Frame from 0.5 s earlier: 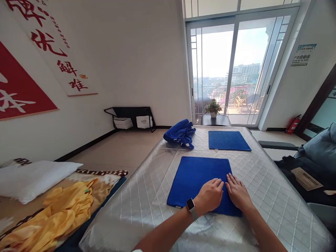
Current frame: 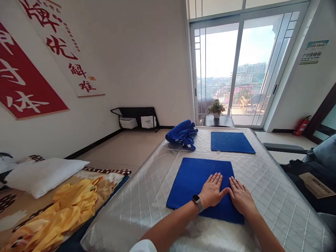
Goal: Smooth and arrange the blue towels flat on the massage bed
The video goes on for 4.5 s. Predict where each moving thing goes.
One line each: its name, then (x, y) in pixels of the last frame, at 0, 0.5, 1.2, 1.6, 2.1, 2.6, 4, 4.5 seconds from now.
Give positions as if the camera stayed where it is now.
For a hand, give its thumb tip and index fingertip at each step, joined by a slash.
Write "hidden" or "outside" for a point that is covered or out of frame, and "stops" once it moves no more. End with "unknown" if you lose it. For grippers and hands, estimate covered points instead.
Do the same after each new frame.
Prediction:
left hand: (227, 190)/(224, 177) (202, 185)/(199, 173) (185, 174)/(181, 166) (185, 174)/(181, 166) (208, 186)/(207, 180) (230, 180)/(227, 170) (189, 168)/(184, 161) (189, 168)/(184, 161)
right hand: (230, 189)/(229, 180) (229, 189)/(229, 179) (231, 189)/(231, 180) (223, 174)/(227, 166) (226, 175)/(227, 167) (226, 177)/(226, 168) (225, 169)/(227, 162) (225, 169)/(227, 162)

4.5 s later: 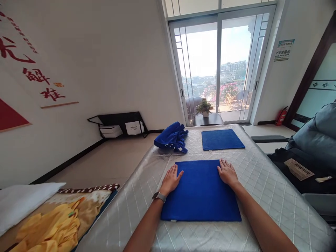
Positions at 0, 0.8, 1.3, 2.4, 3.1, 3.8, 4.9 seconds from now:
left hand: (183, 172)/(177, 166) (225, 168)/(222, 161) (197, 168)/(195, 162) (184, 167)/(181, 161) (224, 168)/(222, 162) (185, 169)/(181, 163) (184, 169)/(179, 162)

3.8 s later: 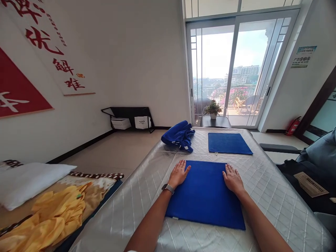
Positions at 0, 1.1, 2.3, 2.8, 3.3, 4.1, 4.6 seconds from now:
left hand: (190, 168)/(186, 161) (189, 168)/(184, 161) (213, 179)/(208, 169) (189, 175)/(183, 167) (189, 174)/(183, 167) (226, 196)/(223, 180) (204, 186)/(199, 174)
right hand: (224, 173)/(226, 165) (223, 177)/(227, 169) (224, 177)/(227, 169) (224, 177)/(227, 169) (224, 184)/(228, 174) (225, 187)/(228, 177) (225, 187)/(229, 177)

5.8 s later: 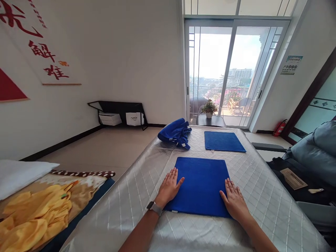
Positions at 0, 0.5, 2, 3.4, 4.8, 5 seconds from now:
left hand: (183, 180)/(178, 169) (202, 192)/(201, 176) (185, 190)/(180, 176) (182, 199)/(177, 183) (231, 188)/(226, 175) (223, 184)/(218, 172)
right hand: (221, 192)/(226, 181) (221, 193)/(226, 182) (223, 200)/(227, 187) (223, 206)/(227, 191) (225, 187)/(223, 176) (222, 185)/(224, 175)

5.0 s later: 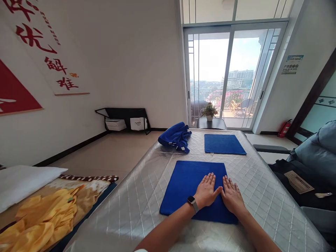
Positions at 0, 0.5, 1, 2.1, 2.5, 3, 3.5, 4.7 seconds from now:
left hand: (221, 189)/(216, 176) (182, 175)/(177, 167) (182, 175)/(177, 167) (227, 199)/(225, 181) (220, 179)/(216, 170) (188, 172)/(183, 164) (185, 171)/(180, 164) (224, 174)/(223, 166)
right hand: (221, 189)/(224, 179) (220, 188)/(224, 179) (220, 185)/(224, 176) (220, 177)/(222, 168) (219, 176)/(222, 168) (219, 175)/(222, 167) (218, 173)/(221, 166) (220, 173)/(221, 164)

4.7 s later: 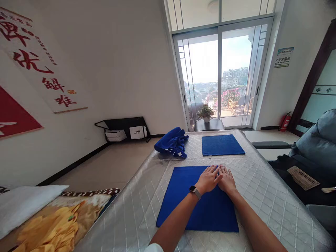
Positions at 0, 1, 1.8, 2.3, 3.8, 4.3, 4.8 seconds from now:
left hand: (220, 177)/(220, 169) (182, 173)/(179, 167) (182, 173)/(178, 167) (181, 173)/(178, 167) (221, 178)/(219, 170) (185, 176)/(180, 169) (183, 176)/(179, 169)

